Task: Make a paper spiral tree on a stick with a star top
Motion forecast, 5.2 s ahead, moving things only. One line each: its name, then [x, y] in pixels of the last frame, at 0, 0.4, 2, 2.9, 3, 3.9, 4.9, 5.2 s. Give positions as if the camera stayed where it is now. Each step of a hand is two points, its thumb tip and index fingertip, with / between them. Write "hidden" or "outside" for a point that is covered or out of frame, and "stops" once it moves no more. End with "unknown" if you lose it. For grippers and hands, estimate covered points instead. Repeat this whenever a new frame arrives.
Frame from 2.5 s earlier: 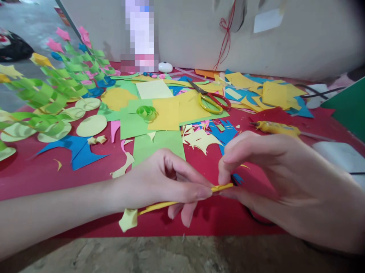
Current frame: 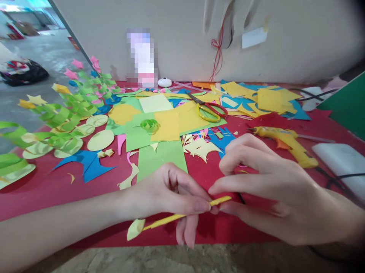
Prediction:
yellow paper stick with star top: [180, 215] [179, 217] [177, 215] [174, 230] [174, 229] [178, 199] stops
left hand: [211, 206]/[227, 215] [211, 205]/[230, 220] [211, 197]/[234, 220] [211, 212]/[223, 231] [215, 213]/[227, 237] [206, 183]/[212, 191] [206, 185]/[214, 194] [205, 183]/[214, 194]
right hand: [227, 198]/[222, 201] [227, 194]/[227, 206] [223, 189]/[222, 198] unknown

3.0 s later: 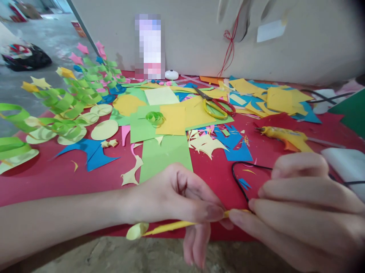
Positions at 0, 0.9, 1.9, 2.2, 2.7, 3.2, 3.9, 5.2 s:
yellow paper stick with star top: [182, 224] [186, 194] [187, 195] [186, 194] [186, 195] [186, 195] [191, 193] [215, 188]
left hand: [227, 211]/[241, 237] [216, 179]/[221, 188] [215, 182]/[223, 191] [214, 180]/[223, 191] [213, 182]/[220, 192] [215, 182]/[222, 193] [213, 180]/[218, 186] [212, 168]/[217, 170]

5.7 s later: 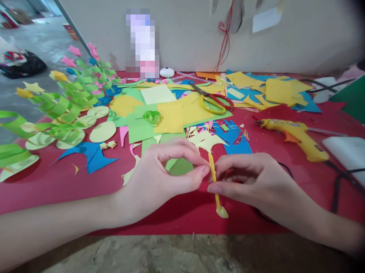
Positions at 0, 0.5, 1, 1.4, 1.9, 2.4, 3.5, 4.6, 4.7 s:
yellow paper stick with star top: [215, 184] [216, 184] [216, 188] [215, 185] [215, 184] [220, 178] [216, 182] stops
left hand: [204, 169]/[206, 176] [204, 163]/[212, 164] [200, 164]/[197, 171] [198, 165]/[194, 173] [199, 167]/[195, 173] [203, 163]/[205, 168] [201, 165]/[203, 169] [201, 148]/[197, 150] [200, 148]/[209, 141]
right hand: [208, 196]/[214, 187] [209, 196]/[217, 184] [208, 194]/[215, 185] [205, 192]/[214, 185] [208, 193]/[215, 186] [214, 174]/[215, 174] [206, 193]/[213, 183] [213, 171]/[206, 181] [212, 170]/[205, 182]

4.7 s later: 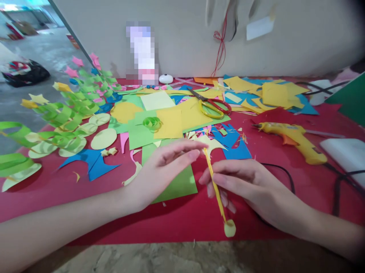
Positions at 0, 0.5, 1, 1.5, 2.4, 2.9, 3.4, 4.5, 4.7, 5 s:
yellow paper stick with star top: [217, 190] [214, 199] [216, 196] [253, 206] [234, 145] [230, 148] [226, 163] [218, 198] [215, 196] [214, 194]
left hand: [199, 155]/[207, 148] [209, 171]/[222, 175] [206, 170]/[202, 169] [208, 168]/[207, 172] unknown
right hand: [210, 177]/[204, 189] [207, 188]/[205, 204] [207, 190]/[210, 200] [215, 178]/[210, 194] [224, 156]/[223, 170] [218, 160]/[218, 172] [220, 168]/[221, 184] [217, 208]/[208, 236] [210, 205]/[206, 235] [207, 207]/[204, 230]

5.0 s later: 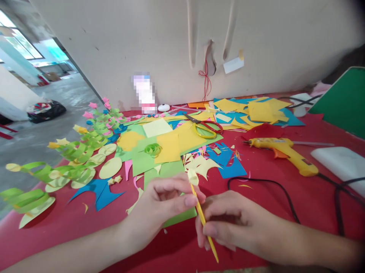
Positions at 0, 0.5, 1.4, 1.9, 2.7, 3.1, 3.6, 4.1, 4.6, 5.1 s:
yellow paper stick with star top: [202, 216] [202, 207] [201, 201] [201, 207] [199, 202] [198, 202] [201, 197] [200, 198] [201, 195] [226, 154]
green paper spiral: [152, 149] [152, 149] [152, 149] [152, 149] [152, 149] [152, 149] [152, 149] [152, 149] [158, 155] [218, 188]
left hand: [196, 199]/[198, 201] [194, 191]/[198, 192] [193, 184]/[198, 180] [194, 188]/[201, 196] [202, 191]/[202, 199] [201, 190]/[202, 191] [177, 178]/[177, 191] [130, 154]/[133, 159] [152, 150]/[152, 151] [201, 164]/[207, 167]
right hand: [199, 230]/[199, 254] [198, 218]/[200, 235] [196, 210]/[209, 224] [194, 220]/[205, 233] [194, 214]/[201, 221] [192, 214]/[199, 223] [196, 206]/[203, 221] [196, 204]/[201, 217] [197, 199]/[201, 215] [225, 170]/[225, 185]

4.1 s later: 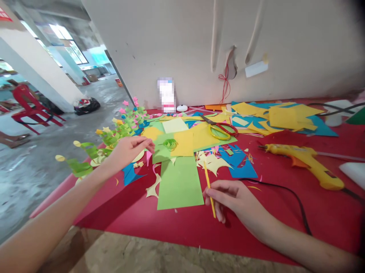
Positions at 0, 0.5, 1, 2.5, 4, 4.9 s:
yellow paper stick with star top: [209, 187] [210, 183] [235, 148] [224, 171] [208, 182] [208, 180]
green paper spiral: [169, 144] [177, 146] [219, 170] [211, 179] [199, 194] [197, 194]
yellow hot glue gun: [303, 157] [303, 157] [303, 157] [303, 157] [300, 155] [279, 165]
left hand: [154, 143]/[156, 148] [172, 142]/[171, 143] [212, 154]/[218, 157] [217, 157]/[226, 157] [210, 177]/[206, 184] [209, 180]/[202, 185]
right hand: [204, 191]/[208, 203] [206, 186]/[208, 200] [233, 160]/[232, 173] [221, 186]/[227, 203] [305, 162]/[304, 155] [251, 183]/[275, 174]

